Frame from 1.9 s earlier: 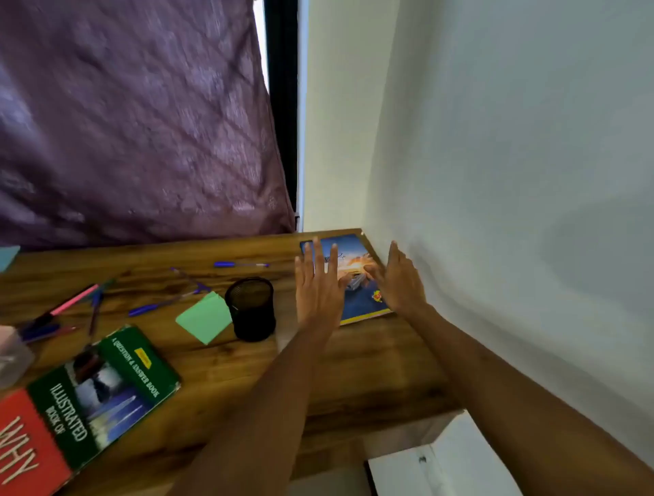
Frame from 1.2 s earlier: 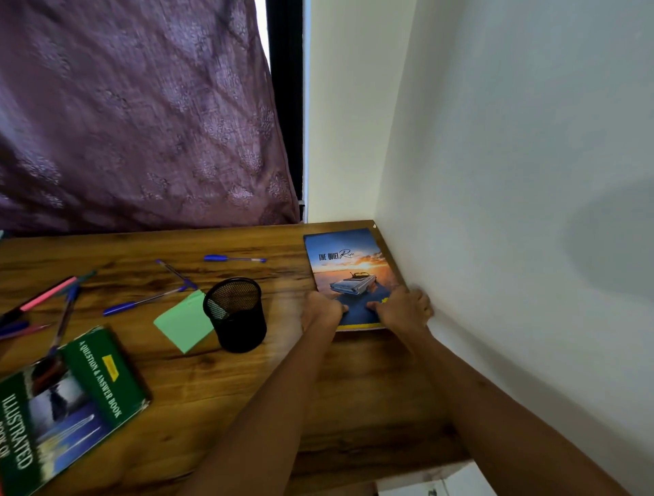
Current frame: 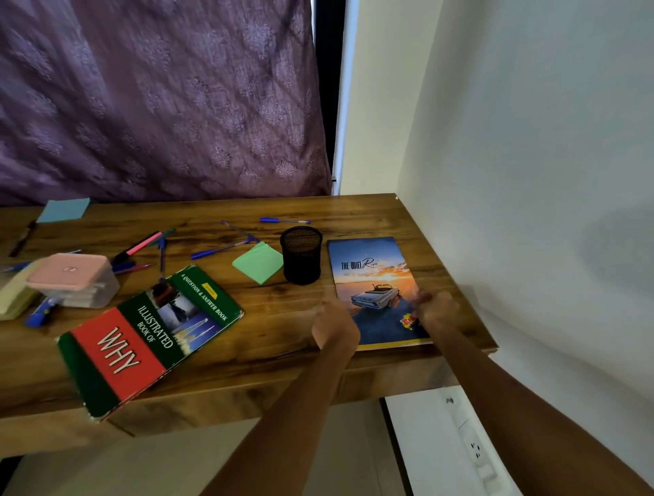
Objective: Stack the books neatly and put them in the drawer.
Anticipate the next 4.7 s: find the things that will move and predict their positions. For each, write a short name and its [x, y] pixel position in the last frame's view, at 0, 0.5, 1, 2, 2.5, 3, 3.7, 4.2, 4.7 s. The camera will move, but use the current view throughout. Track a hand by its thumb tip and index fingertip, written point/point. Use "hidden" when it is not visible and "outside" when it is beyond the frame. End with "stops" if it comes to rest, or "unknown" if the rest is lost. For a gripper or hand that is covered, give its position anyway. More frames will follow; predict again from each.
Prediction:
green and red WHY book: [149, 333] [149, 333] [160, 328] [233, 311] [391, 260] [392, 272] [378, 290] [379, 294] [383, 294]
left hand: [346, 320]/[337, 312] [238, 309]/[227, 302] [147, 356]/[99, 357] [164, 304]/[146, 328] [346, 270]/[326, 260] [377, 297]/[370, 276] [353, 304]/[344, 296] [352, 305]/[342, 298] [352, 301]/[339, 291]
right hand: [423, 304]/[423, 303] [282, 297]/[288, 298] [199, 318]/[223, 307] [283, 284]/[293, 303] [433, 287]/[422, 296] [429, 296]/[419, 308] [420, 304]/[436, 315] [422, 312]/[440, 321] [411, 301]/[426, 297]

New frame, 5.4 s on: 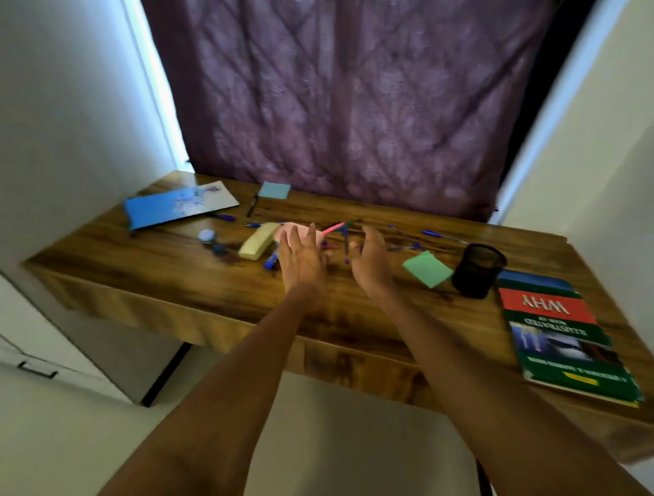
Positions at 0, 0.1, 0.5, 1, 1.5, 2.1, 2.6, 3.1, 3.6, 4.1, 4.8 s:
blue notebook with car cover: [533, 279] [533, 279] [533, 279] [533, 279] [533, 279] [533, 279] [533, 279] [533, 279] [533, 279] [544, 283] [581, 256]
green and red WHY book: [560, 332] [560, 332] [560, 332] [560, 332] [560, 332] [560, 332] [560, 332] [560, 332] [554, 331] [542, 334] [591, 316]
blue and white skiing notebook: [182, 204] [182, 204] [182, 204] [184, 208] [187, 211] [240, 192] [344, 231] [486, 278] [450, 274] [469, 269] [492, 274]
left hand: [322, 248]/[308, 222] [290, 238]/[272, 212] [197, 206]/[178, 188] [170, 210]/[173, 219] [169, 207]/[160, 217] [194, 195]/[193, 188] [308, 209]/[310, 195] [445, 286]/[446, 243] [430, 276]/[428, 243] [462, 273]/[454, 242] [489, 279]/[491, 247]
right hand: [353, 241]/[364, 224] [318, 231]/[329, 215] [219, 198]/[231, 186] [187, 195]/[198, 196] [201, 196]/[209, 205] [275, 181]/[256, 190] [350, 238]/[368, 239] [548, 322]/[538, 328] [551, 343]/[612, 355] [542, 358]/[569, 355] [604, 327]/[619, 327]

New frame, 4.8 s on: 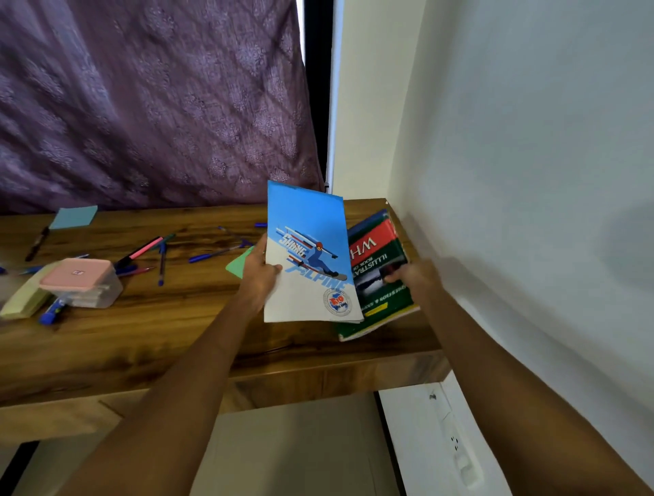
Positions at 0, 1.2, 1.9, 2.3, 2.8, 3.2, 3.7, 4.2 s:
blue notebook with car cover: [368, 221] [357, 253] stops
green and red WHY book: [378, 274] [372, 303] [361, 300] stops
blue and white skiing notebook: [310, 255] [323, 279] hidden hidden hidden hidden hidden hidden
wooden drawer: [317, 387] [317, 387] [317, 387] [317, 387] [317, 387] [317, 387] [299, 367] [292, 372]
left hand: [279, 268]/[277, 235] [329, 287]/[329, 295] [327, 298]/[332, 302] [330, 302]/[327, 297] [319, 312]/[317, 309] [271, 377]/[287, 381] [256, 393]/[275, 392] [250, 399]/[275, 394]
right hand: [382, 283]/[396, 279] [394, 315]/[398, 309] [385, 303]/[397, 304] [391, 308]/[400, 307] [392, 302]/[401, 308] [397, 357]/[386, 370] [365, 374]/[347, 380] [369, 375]/[349, 376]

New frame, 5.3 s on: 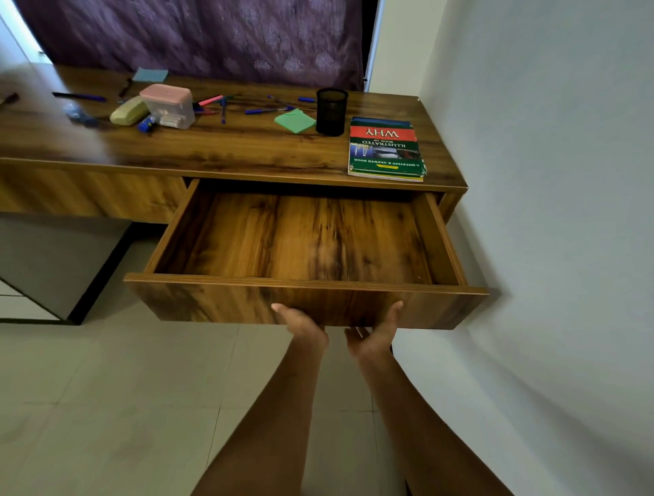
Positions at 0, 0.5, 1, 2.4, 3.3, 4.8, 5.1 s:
blue notebook with car cover: [381, 121] [381, 121] [381, 121] [367, 129] hidden [227, 185] [224, 185]
green and red WHY book: [384, 148] [384, 148] [384, 148] [361, 155] [293, 212] [218, 231] [210, 225]
left hand: [278, 296]/[296, 308] [294, 217]/[299, 243] [330, 131]/[338, 156] [340, 147]/[338, 153] [265, 204]/[264, 213] [224, 244]/[224, 247] [248, 264]/[249, 270]
right hand: [396, 301]/[376, 307] [413, 230]/[382, 237] [418, 142]/[396, 160] [382, 154]/[385, 162] [322, 212]/[328, 223] [251, 244]/[263, 247] [265, 258]/[255, 251]

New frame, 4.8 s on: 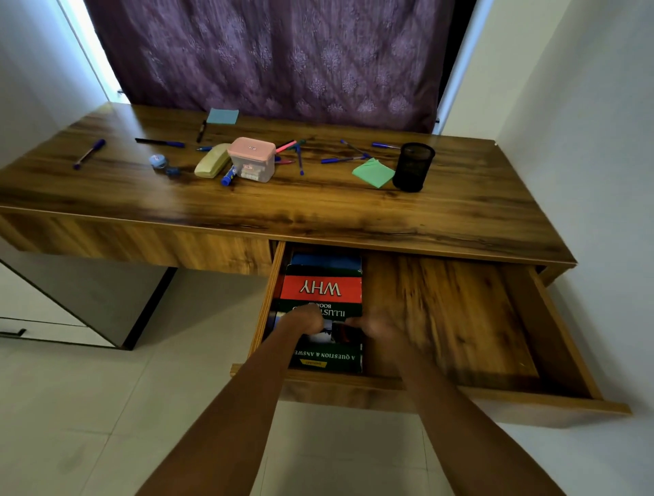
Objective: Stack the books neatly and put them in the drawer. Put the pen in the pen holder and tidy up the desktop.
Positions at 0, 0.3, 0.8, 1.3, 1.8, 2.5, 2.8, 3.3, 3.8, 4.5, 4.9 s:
wooden drawer: [414, 399] [414, 399] [405, 396] [401, 338] [399, 289] [401, 277] [364, 274] stops
black mesh pen holder: [413, 168] [413, 168] [413, 168] [413, 168] [413, 168] [413, 168] [413, 168] [410, 168] [375, 140] [288, 167] [287, 167]
left hand: [320, 325]/[317, 325] [362, 366]/[354, 363] [366, 390]/[369, 372] [362, 325]/[377, 276] [362, 260]/[376, 224] [370, 244]/[376, 225] [385, 207]/[378, 175] [391, 167]/[389, 130] [354, 140]/[365, 122] [268, 156]/[275, 148] [270, 153]/[271, 150]
right hand: [345, 323]/[353, 323] [379, 359]/[360, 342] [394, 400]/[382, 361] [399, 338]/[409, 270] [406, 281]/[409, 240] [388, 264]/[406, 246] [399, 198]/[417, 187] [395, 163]/[431, 139] [360, 134]/[390, 113] [273, 170]/[293, 132] [275, 174]/[292, 132]

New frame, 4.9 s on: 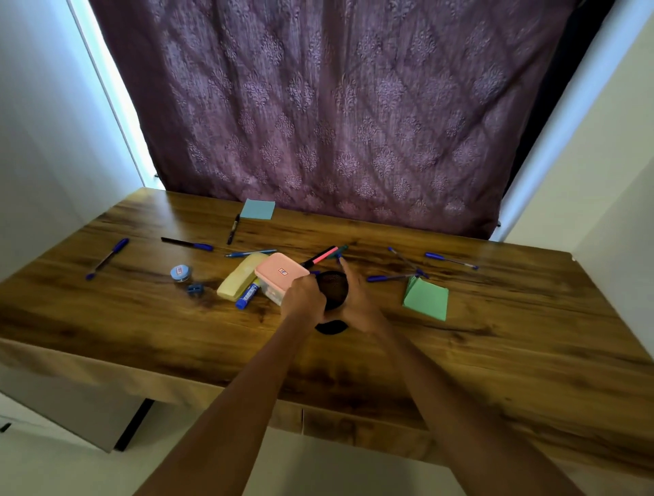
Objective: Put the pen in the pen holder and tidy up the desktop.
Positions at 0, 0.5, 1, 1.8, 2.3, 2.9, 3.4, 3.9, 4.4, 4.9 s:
blue capped ballpoint pen: [390, 277] [390, 277] [373, 279] [335, 239] [325, 265] [314, 295] [314, 295] hidden hidden hidden
blue capped ballpoint pen: [408, 262] [408, 262] [399, 255] [357, 222] [341, 254] [323, 291] [323, 291] hidden hidden hidden
blue capped ballpoint pen: [451, 261] [451, 261] [451, 261] [451, 261] [451, 261] [456, 258] [446, 264] [374, 227] [340, 277] [335, 286]
blue capped ballpoint pen: [342, 271] [342, 271] [342, 271] [342, 271] [342, 271] [342, 271] [349, 263] [358, 252] [322, 273] [323, 285]
left hand: [314, 291]/[314, 282] [390, 255]/[391, 254] [402, 268]/[402, 265] [341, 231]/[340, 233] [316, 263]/[306, 254] [373, 248]/[359, 238] [364, 260]/[345, 242] [369, 216]/[351, 194] [319, 268]/[320, 254] [312, 231]/[314, 233]
right hand: [317, 320]/[340, 260] [431, 248]/[426, 249] [408, 255]/[402, 246] [363, 220]/[374, 196] [338, 262]/[334, 264] [435, 252]/[433, 245] [436, 258]/[428, 248] [385, 215]/[385, 195] [340, 264]/[332, 253] [363, 244]/[362, 240]

